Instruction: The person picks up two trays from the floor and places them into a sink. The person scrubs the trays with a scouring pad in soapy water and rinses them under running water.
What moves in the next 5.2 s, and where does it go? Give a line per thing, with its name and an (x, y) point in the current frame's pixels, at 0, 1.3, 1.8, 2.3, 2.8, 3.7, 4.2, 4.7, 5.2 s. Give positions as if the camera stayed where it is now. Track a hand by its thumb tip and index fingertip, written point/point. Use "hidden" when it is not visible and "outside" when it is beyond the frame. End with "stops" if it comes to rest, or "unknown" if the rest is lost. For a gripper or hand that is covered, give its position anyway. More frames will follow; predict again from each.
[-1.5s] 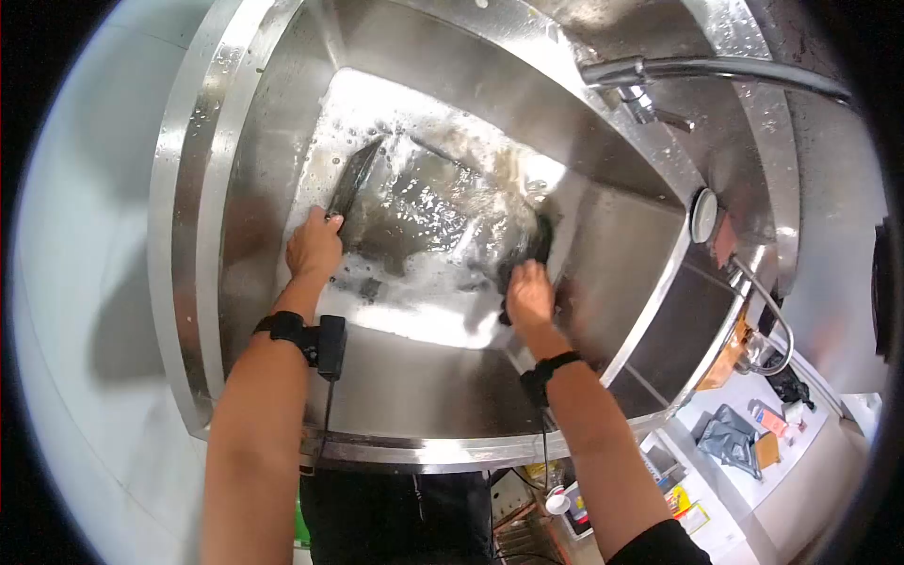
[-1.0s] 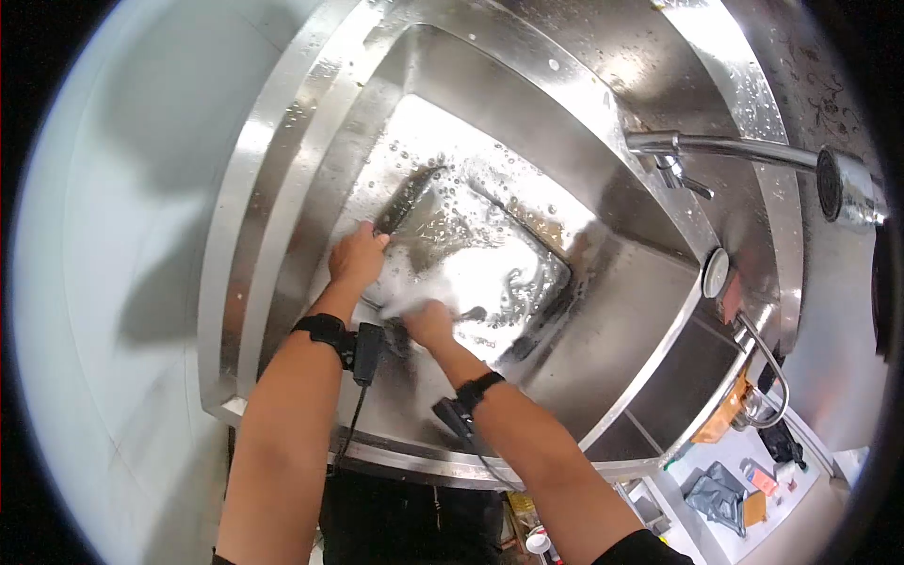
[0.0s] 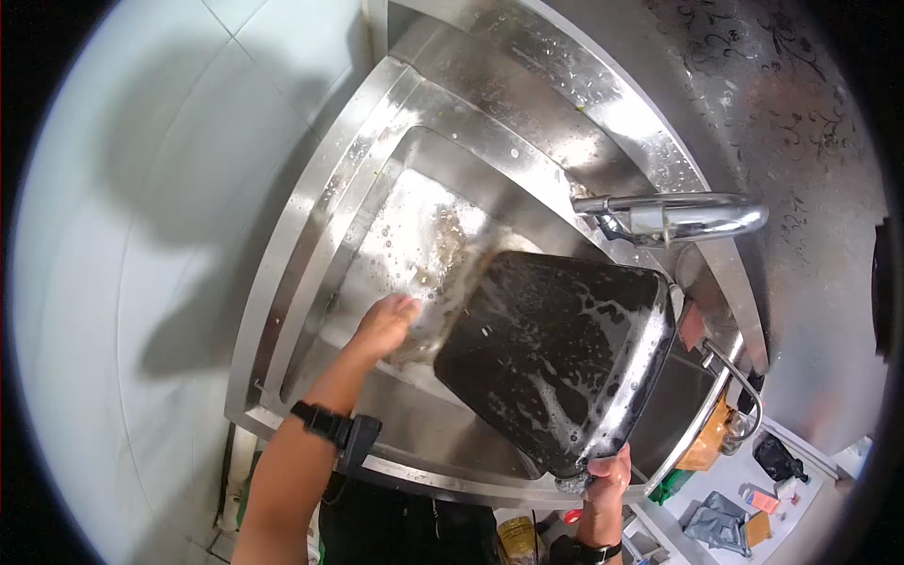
black rectangular baking tray: (558, 360) (460, 283) (454, 295) (441, 302) (447, 297) (455, 292) (456, 286) (457, 287) (435, 322)
steel wool scouring pad: (573, 480) (407, 241) (432, 209) (485, 282) (491, 299) (492, 349) (447, 347) (436, 288) (493, 342)
left hand: (418, 301)/(411, 306) (355, 278)/(370, 291) (366, 278)/(373, 295) (358, 275)/(365, 287) (364, 273)/(372, 281) (370, 270)/(367, 289) (372, 272)/(365, 292) (369, 270)/(370, 286) (369, 281)/(376, 287)
right hand: (597, 464)/(603, 425) (402, 258)/(397, 240) (425, 217)/(428, 208) (495, 266)/(501, 254) (492, 301)/(492, 283) (488, 364)/(487, 353) (447, 360)/(449, 356) (434, 303)/(440, 294) (493, 341)/(500, 337)

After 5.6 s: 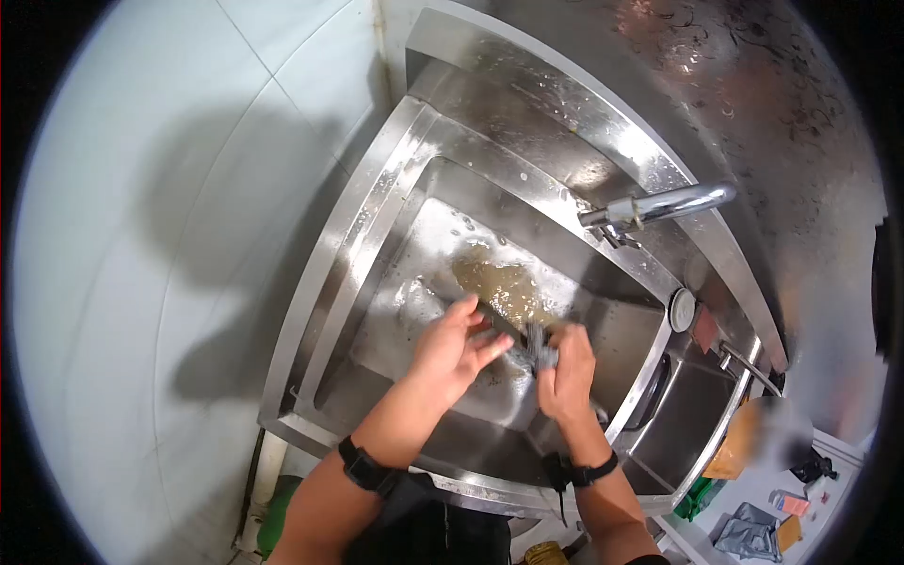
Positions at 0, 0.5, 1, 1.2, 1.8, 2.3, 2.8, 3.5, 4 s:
black rectangular baking tray: (506, 328) (483, 311) (491, 311) (491, 313) (485, 307) (492, 300) (487, 308) (478, 308) (466, 326)
steel wool scouring pad: (538, 349) (536, 262) (483, 267) (456, 264) (486, 256) (434, 289) (423, 332) (534, 368) (546, 330)
left hand: (471, 297)/(483, 305) (427, 295)/(415, 289) (425, 308)/(412, 304) (424, 307)/(411, 302) (421, 308)/(414, 301) (416, 310)/(412, 304) (415, 298)/(410, 308) (411, 305)/(398, 296) (405, 306)/(393, 293)
right hand: (547, 355)/(554, 343) (531, 276)/(539, 270) (483, 272)/(490, 263) (456, 267)/(455, 256) (485, 256)/(494, 241) (440, 285)/(435, 272) (419, 335)/(424, 318) (539, 380)/(537, 375) (540, 340)/(542, 332)

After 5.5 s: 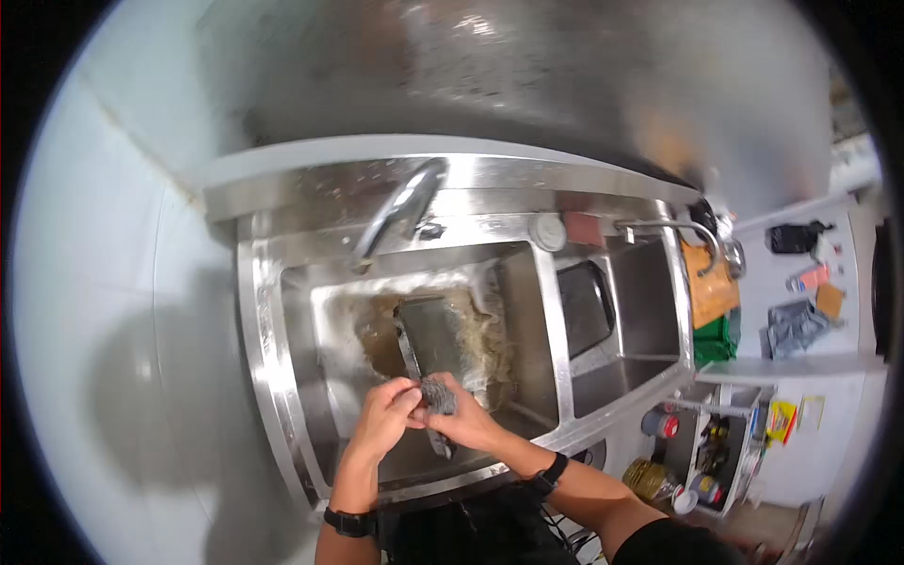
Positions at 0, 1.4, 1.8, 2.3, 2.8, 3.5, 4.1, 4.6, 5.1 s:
black rectangular baking tray: (431, 360) (697, 324) (687, 321) (690, 309) (614, 303) (588, 302) (588, 302) (588, 302) hidden
black rectangular baking tray: (583, 307) (582, 309) (586, 307) (679, 312) (646, 358) (443, 367) (419, 343) (408, 340) (405, 337)
steel wool scouring pad: (438, 397) (726, 361) (716, 352) (701, 336) (582, 331) (594, 339) (447, 354) (378, 321) (359, 331)
left hand: (415, 391)/(425, 393) (548, 329)/(521, 337) (540, 331)/(524, 336) (640, 342)/(628, 334) (597, 529)/(557, 521) (381, 393)/(369, 386) (363, 366)/(348, 368) (362, 362)/(348, 366) (356, 372)/(349, 366)
right hand: (424, 408)/(427, 389) (712, 349)/(715, 346) (703, 342)/(709, 337) (696, 333)/(701, 324) (589, 340)/(591, 326) (590, 351)/(589, 338) (458, 367)/(451, 356) (377, 334)/(374, 320) (366, 334)/(358, 319)

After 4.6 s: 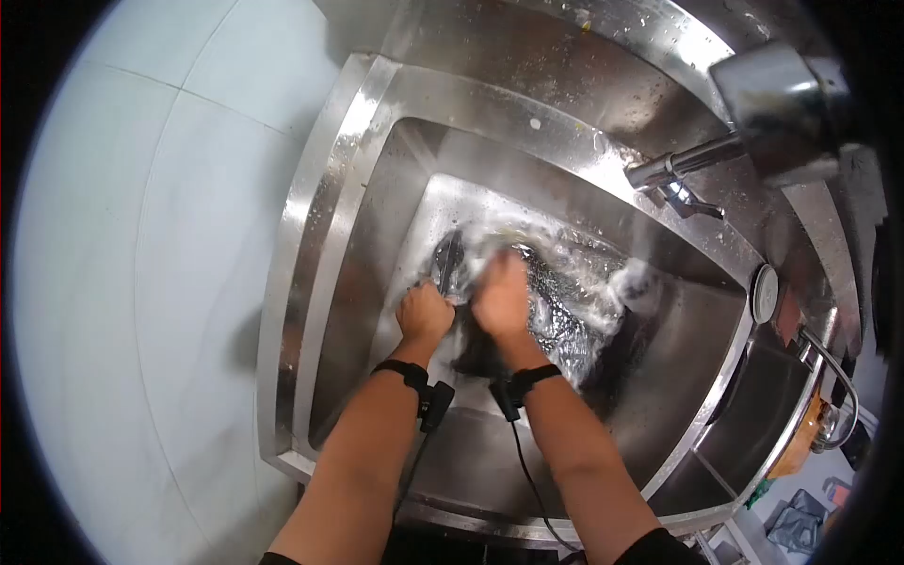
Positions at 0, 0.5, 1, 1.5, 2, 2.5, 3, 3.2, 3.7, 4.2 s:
black rectangular baking tray: (530, 314) (532, 305) (522, 309) (518, 313) (526, 314) (505, 310) (510, 311) (513, 311) (505, 314) (520, 305)
steel wool scouring pad: (501, 263) (472, 263) (426, 312) (423, 353) (458, 239) (522, 251) (550, 255) (627, 284) (571, 300) (452, 293)
left hand: (450, 300)/(430, 294) (436, 307)/(431, 294) (394, 281)/(423, 286) (433, 292)/(426, 295) (442, 302)/(430, 289) (430, 311)/(422, 303) (441, 309)/(422, 307) (440, 311)/(422, 310) (436, 313)/(419, 314) (428, 285)/(424, 299)
right hand: (490, 278)/(497, 259) (478, 273)/(479, 247) (428, 322)/(427, 313) (428, 371)/(423, 363) (452, 256)/(450, 242) (526, 255)/(525, 239) (556, 257)/(554, 247) (622, 293)/(633, 279) (564, 299)/(572, 288) (441, 308)/(443, 298)

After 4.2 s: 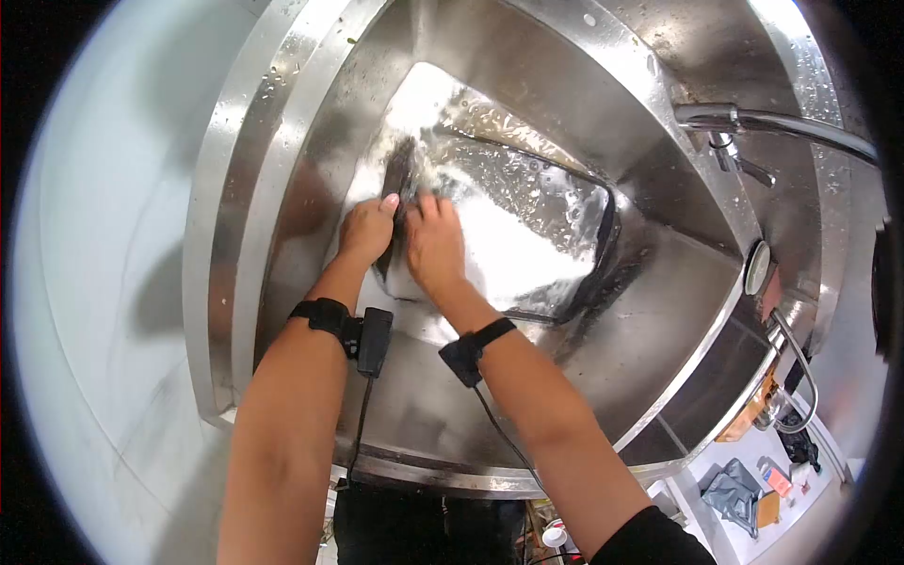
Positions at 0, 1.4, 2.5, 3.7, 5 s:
steel wool scouring pad: (424, 205) (538, 231) (385, 292) (515, 146) (574, 304)
left hand: (393, 195)/(385, 212) (385, 223)/(372, 214) (386, 193)/(384, 213) (395, 205)/(384, 205) (485, 249)/(524, 226)
right hand: (410, 222)/(413, 210) (547, 232)/(548, 215) (395, 321)/(391, 308) (521, 157)/(526, 153) (572, 306)/(579, 294)

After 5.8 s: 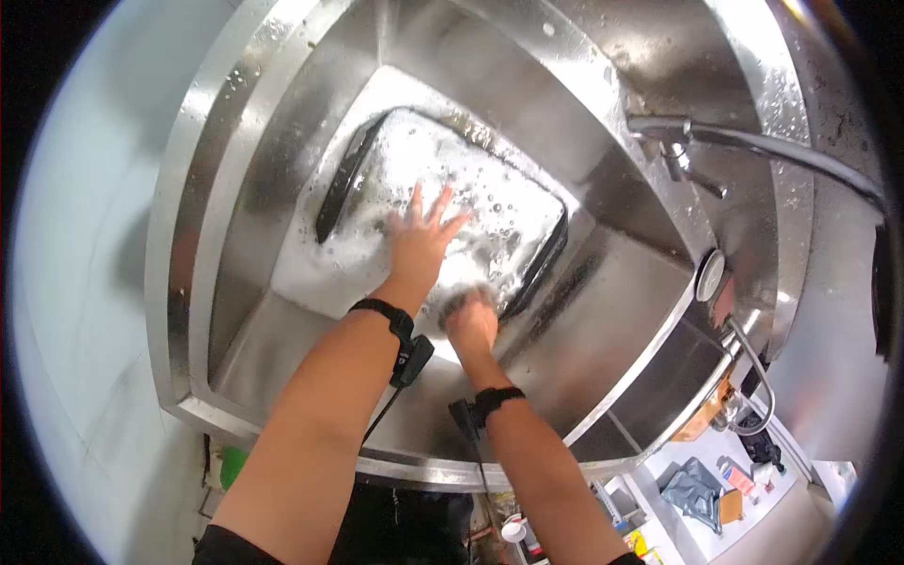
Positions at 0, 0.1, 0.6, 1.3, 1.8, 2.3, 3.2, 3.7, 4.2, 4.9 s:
black rectangular baking tray: (442, 215) (443, 215) (441, 214) (434, 223) (424, 223) (427, 223) (425, 220) (430, 236) (431, 244) (443, 234)
steel wool scouring pad: (463, 301) (444, 295) (449, 295) (523, 218) (519, 237) (511, 279) (492, 206) (360, 182) (343, 286) (374, 229)
left hand: (429, 238)/(466, 209) (436, 241)/(470, 212) (437, 257)/(460, 211) (404, 256)/(423, 196) (374, 241)/(380, 182) (377, 234)/(377, 176) (369, 213)/(375, 183) (347, 198)/(331, 179) (345, 211)/(333, 202) (338, 223)/(331, 199)
right hand: (458, 309)/(466, 300) (438, 305)/(441, 296) (455, 305)/(454, 295) (518, 223)/(523, 198) (506, 248)/(523, 227) (507, 286)/(519, 269) (490, 217)/(494, 195) (345, 206)/(351, 179) (342, 310)/(336, 299) (381, 244)/(374, 219)

